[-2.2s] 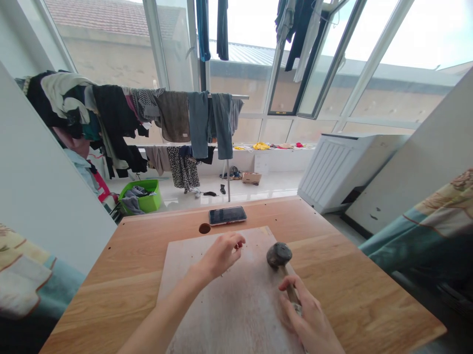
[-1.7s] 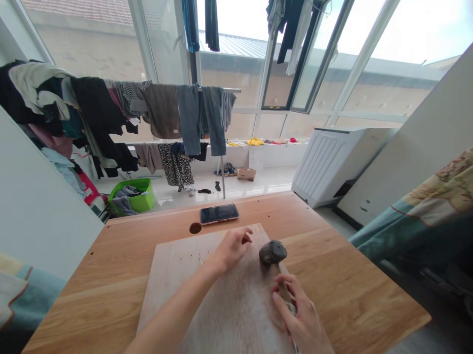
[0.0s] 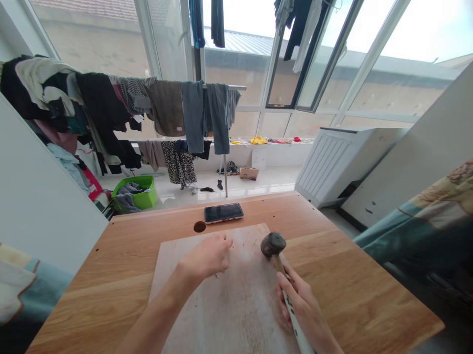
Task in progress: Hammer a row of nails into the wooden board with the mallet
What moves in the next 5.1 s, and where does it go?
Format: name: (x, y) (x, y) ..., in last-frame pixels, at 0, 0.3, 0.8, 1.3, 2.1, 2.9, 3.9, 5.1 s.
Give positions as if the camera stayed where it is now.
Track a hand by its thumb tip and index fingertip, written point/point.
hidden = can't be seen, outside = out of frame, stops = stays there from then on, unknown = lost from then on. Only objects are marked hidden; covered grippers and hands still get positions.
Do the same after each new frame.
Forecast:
rubber mallet: (284, 279) (279, 279) (280, 279) (283, 279) (266, 273) (283, 285) (274, 277) (266, 282)
steel nail: hidden (234, 253) (241, 254) (244, 243) stops
left hand: (222, 258)/(232, 255) (216, 266)/(228, 269) (239, 256)/(248, 255) (244, 243)/(245, 243) (241, 245)/(250, 239) (235, 283)/(238, 289) (232, 246)/(236, 242) (224, 269)/(234, 265)
right hand: (274, 273)/(273, 277) (271, 274)/(271, 280) (271, 273)/(270, 278) (274, 273)/(272, 281) (257, 263)/(253, 266) (276, 283)/(274, 294) (266, 273)/(262, 281) (261, 282)/(260, 291)

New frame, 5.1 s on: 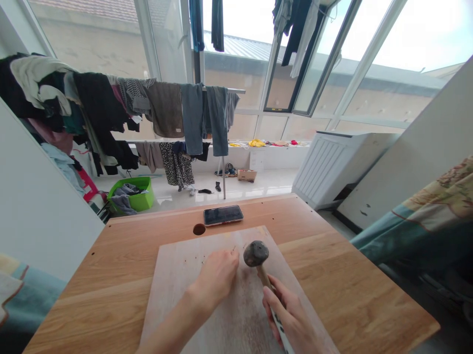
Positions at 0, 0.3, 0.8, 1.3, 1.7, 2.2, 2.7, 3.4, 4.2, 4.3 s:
rubber mallet: (267, 285) (268, 286) (268, 287) (252, 276) (246, 276) (261, 288) (262, 288) (256, 285) (234, 278) (241, 275)
steel nail: hidden hidden hidden hidden hidden (219, 264) (211, 253) stops
left hand: (224, 272)/(235, 268) (220, 253)/(226, 251) (222, 249)/(223, 250) (222, 251)/(226, 243) (224, 251)/(225, 243) (214, 273)/(216, 273) (205, 256)/(210, 261) (210, 255)/(219, 249) (210, 255)/(215, 241) (207, 259)/(207, 247)
right hand: (262, 285)/(261, 295) (262, 284)/(258, 288) (263, 284)/(258, 288) (245, 270)/(239, 269) (239, 270)/(233, 268) (257, 287)/(248, 282) (257, 285)/(249, 282) (251, 282)/(244, 279) (227, 270)/(222, 268) (233, 267)/(227, 263)

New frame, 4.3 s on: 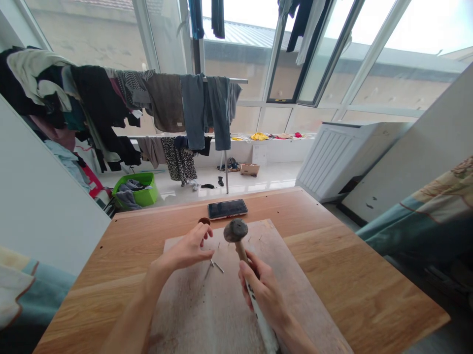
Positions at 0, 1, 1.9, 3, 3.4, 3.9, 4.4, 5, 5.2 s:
rubber mallet: (247, 267) (248, 266) (244, 268) (245, 263) (245, 263) (243, 264) (231, 268) (216, 271) (217, 272)
steel nail: (219, 267) (219, 267) (219, 267) (219, 267) (200, 249) stops
left hand: (212, 252)/(212, 241) (210, 242)/(211, 241) (209, 249)/(212, 241) (209, 267)/(215, 268) (196, 252)/(199, 259) (199, 250)/(202, 259) (202, 250)/(205, 245) (200, 251)/(200, 248) (201, 252)/(202, 245)
right hand: (239, 259)/(233, 256) (243, 259)/(237, 253) (237, 261)/(230, 259) (239, 255)/(233, 250) (239, 256)/(233, 250) (238, 256)/(231, 251) (223, 261)/(219, 263) (207, 268)/(204, 266) (208, 269)/(204, 268)

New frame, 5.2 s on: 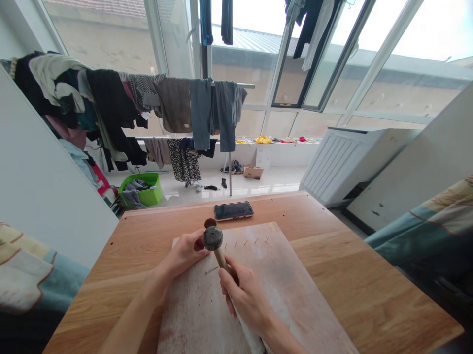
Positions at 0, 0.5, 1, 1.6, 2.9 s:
rubber mallet: (226, 272) (253, 277) (256, 282) (256, 282) (225, 279)
steel nail: (211, 269) (213, 270) (210, 267) (196, 252) (198, 251)
left hand: (209, 252)/(210, 245) (205, 272)/(203, 271) (199, 274)/(200, 272) (188, 257)/(189, 261) (198, 258)/(204, 243)
right hand: (218, 268)/(213, 268) (247, 274)/(241, 271) (252, 282)/(244, 278) (252, 282)/(244, 279) (223, 275)/(215, 276)

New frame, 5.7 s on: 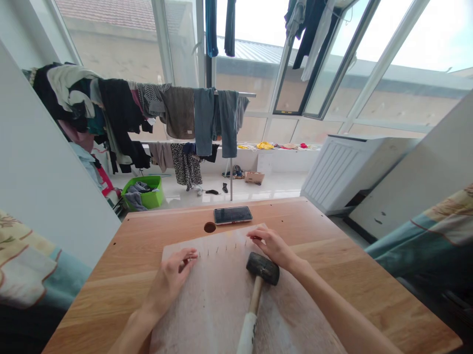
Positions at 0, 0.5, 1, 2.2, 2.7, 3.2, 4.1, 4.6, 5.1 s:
rubber mallet: (255, 300) (255, 300) (255, 300) (255, 300) (255, 300) (255, 300) (300, 296) (307, 296) (308, 293)
pale wooden board: (234, 293) (234, 293) (234, 293) (213, 304) (161, 315) (245, 298) (238, 287) stops
left hand: (194, 257)/(195, 254) (203, 251)/(205, 248) (214, 248)/(217, 246) unknown
right hand: (254, 238)/(247, 238) (244, 238)/(237, 242) (230, 246)/(227, 255) (277, 290)/(269, 276) (240, 313)/(227, 297) (312, 299)/(302, 285) (295, 308)/(297, 295) (309, 301)/(305, 279) (305, 300)/(302, 279)

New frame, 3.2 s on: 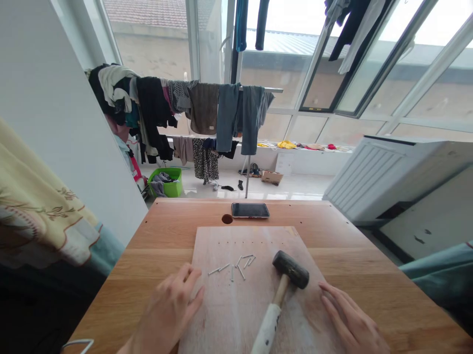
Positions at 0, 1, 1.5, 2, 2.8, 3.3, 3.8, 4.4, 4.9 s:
rubber mallet: (279, 296) (313, 297) (320, 300) (323, 297) (307, 269) (315, 286) (316, 287) (316, 287) (314, 284)
pale wooden board: (258, 287) (253, 275) stops
left hand: (198, 288)/(203, 283) (268, 243)/(274, 244) (286, 240)/(288, 241) (284, 242)/(290, 244) (283, 243)/(290, 235) (278, 246)/(279, 239) (259, 261)/(264, 263) (271, 239)/(276, 242) (272, 240)/(277, 238)
right hand: (327, 301)/(317, 287) (309, 305)/(311, 295) (324, 302)/(321, 282) (320, 300)/(318, 281) (301, 260)/(300, 247) (310, 279)/(310, 265) (308, 278)/(310, 265) (309, 277)/(308, 263) (308, 277)/(307, 260)

